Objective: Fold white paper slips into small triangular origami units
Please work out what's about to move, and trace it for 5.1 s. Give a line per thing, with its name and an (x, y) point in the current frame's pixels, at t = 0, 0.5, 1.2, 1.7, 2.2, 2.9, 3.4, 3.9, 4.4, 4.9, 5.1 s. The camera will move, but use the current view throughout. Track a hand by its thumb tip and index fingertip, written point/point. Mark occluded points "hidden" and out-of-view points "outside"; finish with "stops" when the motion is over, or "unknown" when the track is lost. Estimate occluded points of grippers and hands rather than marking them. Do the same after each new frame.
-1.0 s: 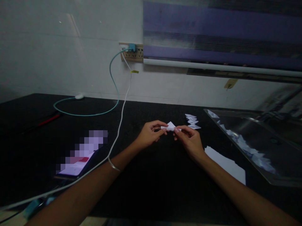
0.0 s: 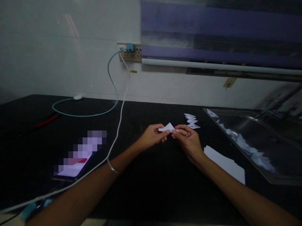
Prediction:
folded white paper slip: (169, 127) (167, 128) (164, 130) (168, 127) (164, 133) (163, 133) (164, 133) (163, 133) stops
left hand: (171, 132)/(168, 134) (169, 132)/(165, 135) (168, 133)/(163, 137) (166, 123)/(167, 131) (167, 127)/(163, 129) (168, 130)/(163, 131) (166, 132)/(166, 131) (165, 133)/(163, 132) (164, 137)/(162, 133) (165, 139)/(161, 134) (166, 140)/(162, 134)
right hand: (173, 132)/(175, 128) (171, 133)/(171, 130) (169, 134)/(167, 137) (171, 132)/(169, 133) (168, 137)/(163, 135) (165, 142)/(164, 138) (166, 142)/(165, 139) (167, 141)/(165, 140) (165, 143)/(164, 141) (165, 145)/(163, 144) (165, 145)/(164, 146)

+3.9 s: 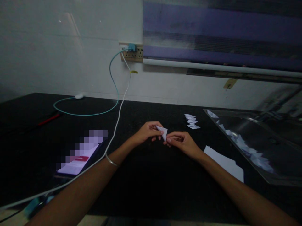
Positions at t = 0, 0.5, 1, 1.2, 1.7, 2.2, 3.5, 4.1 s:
left hand: (165, 133)/(164, 132) (165, 136)/(163, 132) (166, 139)/(162, 133) (167, 139)/(163, 134) (165, 139)/(163, 132) (166, 139)/(163, 132) (168, 131)/(165, 134) (170, 133)/(165, 136)
right hand: (167, 141)/(165, 140) (165, 143)/(164, 141) (165, 144)/(164, 144) (165, 144)/(164, 146) (166, 143)/(165, 146) (167, 145)/(165, 146) (171, 133)/(168, 134) (169, 135)/(168, 136)

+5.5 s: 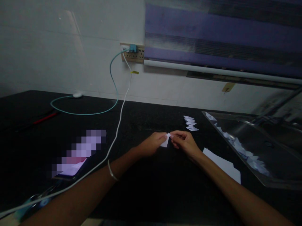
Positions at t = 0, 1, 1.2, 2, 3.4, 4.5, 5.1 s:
folded white paper slip: (166, 141) (166, 142) (167, 141) (167, 138) (172, 131) (169, 138) (170, 137)
left hand: (168, 136)/(170, 143) (171, 137)/(169, 144) (170, 136)/(166, 143) (170, 135)/(166, 142) (169, 136)/(166, 142) (168, 129)/(167, 134) (170, 131)/(168, 132)
right hand: (170, 136)/(169, 137) (171, 134)/(170, 136) (174, 131)/(174, 133) (173, 133)/(171, 135) (177, 128)/(180, 130) (171, 140)/(170, 142) (171, 137)/(171, 141)

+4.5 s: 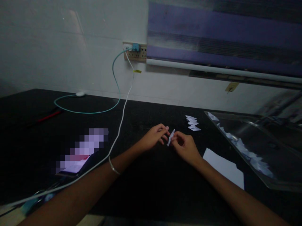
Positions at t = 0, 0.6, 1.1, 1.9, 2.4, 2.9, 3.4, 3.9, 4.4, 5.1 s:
folded white paper slip: (171, 137) (172, 137) (172, 136) (169, 136) (170, 137) (170, 133) (170, 132) (169, 130) (171, 129) (172, 131)
left hand: (170, 128)/(169, 134) (172, 130)/(170, 132) (172, 131)/(172, 138) (171, 130)/(170, 137) (172, 131)/(171, 133) (174, 137)/(172, 142) (175, 138)/(172, 142) (173, 135)/(170, 139) (170, 134)/(169, 128) (171, 134)/(168, 130)
right hand: (172, 139)/(171, 142) (173, 137)/(172, 141) (173, 139)/(173, 141) (175, 136)/(172, 134) (171, 134)/(172, 140) (173, 133)/(173, 138) (171, 137)/(172, 131) (173, 136)/(174, 129) (175, 134)/(174, 129) (176, 130)/(176, 132)

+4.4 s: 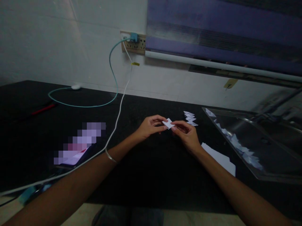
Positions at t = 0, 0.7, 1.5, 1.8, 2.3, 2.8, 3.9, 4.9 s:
left hand: (168, 128)/(166, 122) (169, 128)/(166, 124) (168, 127)/(166, 122) (168, 128)/(166, 123) (168, 127)/(166, 127) (168, 128)/(165, 127) (169, 130)/(165, 128) (168, 128)/(160, 127)

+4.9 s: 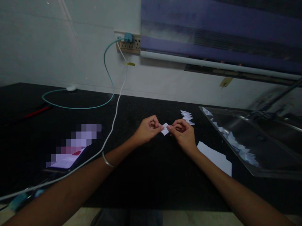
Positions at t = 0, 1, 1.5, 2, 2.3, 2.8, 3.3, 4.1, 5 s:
left hand: (165, 128)/(157, 127) (165, 127)/(164, 132) (164, 126)/(163, 126) (165, 126)/(165, 123) (164, 125)/(165, 121) (163, 126)/(164, 124) (167, 126)/(167, 132) (166, 126)/(165, 135) (166, 126)/(163, 139)
right hand: (168, 126)/(174, 126) (167, 126)/(165, 127) (167, 126)/(168, 121) (169, 125)/(170, 121) (169, 127)/(170, 121) (170, 126)/(170, 122) (170, 127)/(168, 124) (167, 126)/(167, 128) (164, 130)/(165, 136)

